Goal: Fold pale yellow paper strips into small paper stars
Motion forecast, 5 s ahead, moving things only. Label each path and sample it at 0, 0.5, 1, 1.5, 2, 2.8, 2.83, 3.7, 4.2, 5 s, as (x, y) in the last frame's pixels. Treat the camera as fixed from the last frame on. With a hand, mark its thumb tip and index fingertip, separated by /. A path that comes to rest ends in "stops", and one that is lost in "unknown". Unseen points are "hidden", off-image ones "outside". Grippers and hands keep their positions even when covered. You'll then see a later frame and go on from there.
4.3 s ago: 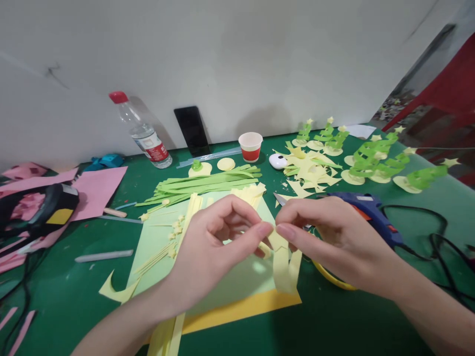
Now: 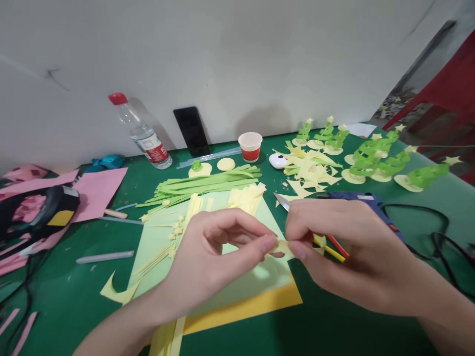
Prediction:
pale yellow paper strip: (283, 247) (284, 256) (277, 235) (276, 242) (279, 243) (271, 247) (271, 247) (278, 242) (273, 248) (271, 232)
left hand: (274, 242)/(278, 253) (280, 245)/(277, 261) (274, 223)/(272, 230) (277, 240)/(270, 264) (283, 250)/(275, 272) (259, 231)/(254, 274) (260, 233)/(254, 274) (270, 232)/(268, 272) (260, 228)/(256, 271) (265, 225)/(260, 258)
right hand: (294, 236)/(313, 265) (283, 242)/(301, 269) (281, 230)/(296, 253) (275, 233)/(301, 263) (277, 234)/(300, 266) (270, 236)/(287, 262) (270, 236)/(287, 262) (274, 223)/(302, 265) (266, 233)/(296, 266) (266, 230)/(289, 261)

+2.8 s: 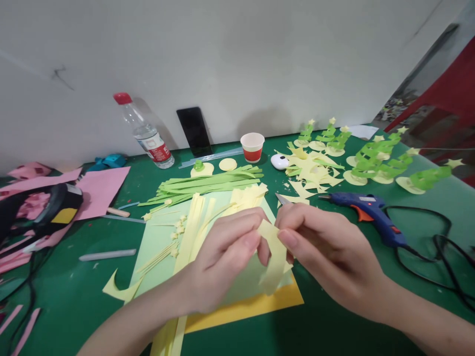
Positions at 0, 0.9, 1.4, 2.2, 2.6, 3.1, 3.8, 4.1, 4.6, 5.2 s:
pale yellow paper strip: (275, 245) (282, 241) (277, 247) (275, 231) (281, 229) (268, 220) (274, 222) (271, 222) (271, 219) (280, 229)
left hand: (264, 231)/(258, 272) (274, 231)/(272, 270) (264, 226)/(260, 269) (269, 224)/(263, 257) (272, 236)/(276, 246) (280, 216)/(260, 229) (279, 213)/(271, 229) (282, 225)/(274, 235) (278, 219)/(267, 236) (276, 225)/(289, 237)
right hand: (274, 235)/(291, 261) (278, 222)/(306, 263) (270, 232)/(299, 265) (269, 229)/(292, 260) (280, 227)/(302, 259) (282, 224)/(295, 254) (272, 235)/(307, 267) (272, 241)/(289, 272) (271, 230)/(272, 267) (294, 219)/(313, 260)

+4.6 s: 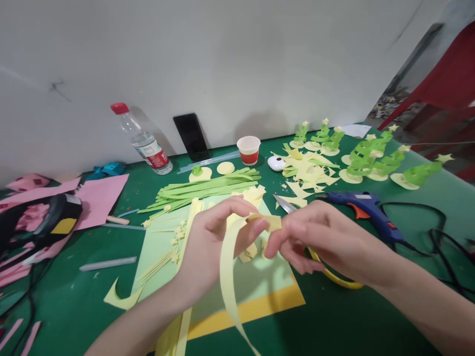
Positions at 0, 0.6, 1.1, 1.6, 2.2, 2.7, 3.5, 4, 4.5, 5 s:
pale yellow paper strip: (266, 221) (275, 230) (278, 233) (274, 234) (277, 236) (279, 238) (283, 241) (277, 230) (273, 221) (280, 239)
left hand: (273, 221)/(263, 237) (271, 227)/(283, 238) (276, 229)/(275, 242) (258, 220)/(268, 239) (276, 232)/(282, 219) (284, 249)/(297, 232) (282, 248)/(294, 246) (261, 229)/(274, 242) (269, 223)/(264, 232) (272, 237)/(275, 274)
right hand: (266, 232)/(269, 267) (289, 220)/(307, 259) (284, 227)/(297, 265) (276, 234)/(289, 262) (276, 241)/(295, 266) (273, 250)/(284, 268) (283, 250)/(298, 270) (271, 223)/(286, 261) (273, 228)/(290, 259) (276, 237)/(291, 272)

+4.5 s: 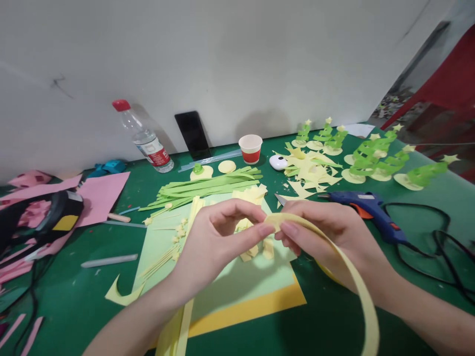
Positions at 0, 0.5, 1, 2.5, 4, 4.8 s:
pale yellow paper strip: (276, 221) (284, 239) (283, 238) (278, 248) (276, 233) (277, 230)
left hand: (272, 223)/(267, 232) (276, 236)/(279, 274) (279, 244)/(280, 278) (268, 219)/(262, 260) (276, 227)/(278, 243) (273, 227)/(276, 238)
right hand: (276, 227)/(294, 259) (280, 237)/(295, 272) (277, 239)/(293, 268) (290, 231)/(284, 254) (273, 240)/(287, 278) (273, 236)/(288, 270)

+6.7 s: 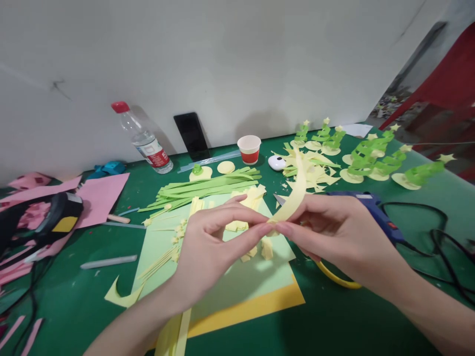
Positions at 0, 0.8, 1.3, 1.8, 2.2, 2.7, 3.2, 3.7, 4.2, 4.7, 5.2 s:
pale yellow paper strip: (276, 220) (276, 217) (269, 218) (277, 241) (275, 244) (274, 254) (270, 227) (273, 228) (274, 229) (279, 231) (275, 226)
left hand: (272, 225)/(274, 238) (266, 213)/(270, 239) (258, 219)/(255, 257) (268, 235)/(263, 277) (269, 233)/(255, 268) (269, 240)/(293, 262) (275, 231)/(276, 242) (272, 227)/(272, 243) (270, 226)/(273, 240) (274, 234)/(282, 236) (267, 225)/(277, 236)
right hand: (271, 224)/(283, 241) (272, 233)/(293, 242) (272, 226)/(275, 232) (273, 242)/(277, 240) (271, 257)/(285, 253) (272, 243)/(289, 248) (267, 239)/(280, 276) (268, 236)/(283, 270) (267, 235)/(290, 267) (275, 241)/(283, 272) (274, 235)/(280, 251)

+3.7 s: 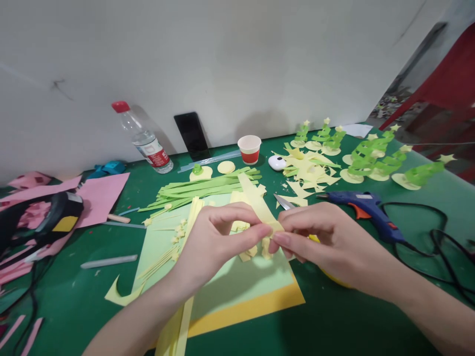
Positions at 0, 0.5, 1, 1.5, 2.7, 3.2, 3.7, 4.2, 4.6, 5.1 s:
pale yellow paper strip: (274, 227) (274, 229) (279, 231) (276, 225) (271, 216) (272, 239) (269, 221) (268, 221) (284, 226) (272, 218)
left hand: (272, 227)/(272, 243) (271, 226)/(274, 240) (275, 234)/(282, 236) (268, 225)/(278, 236) (271, 220)/(268, 221) (274, 223)/(271, 205) (271, 224)/(283, 233) (267, 222)/(273, 228) (270, 227)/(295, 229) (265, 223)/(275, 222)
right hand: (269, 236)/(284, 270) (267, 235)/(290, 266) (275, 241)/(284, 272) (274, 234)/(281, 250) (279, 217)/(272, 235) (285, 226)/(269, 235) (271, 230)/(279, 241) (267, 229)/(286, 259) (281, 235)/(296, 258) (270, 232)/(273, 243)

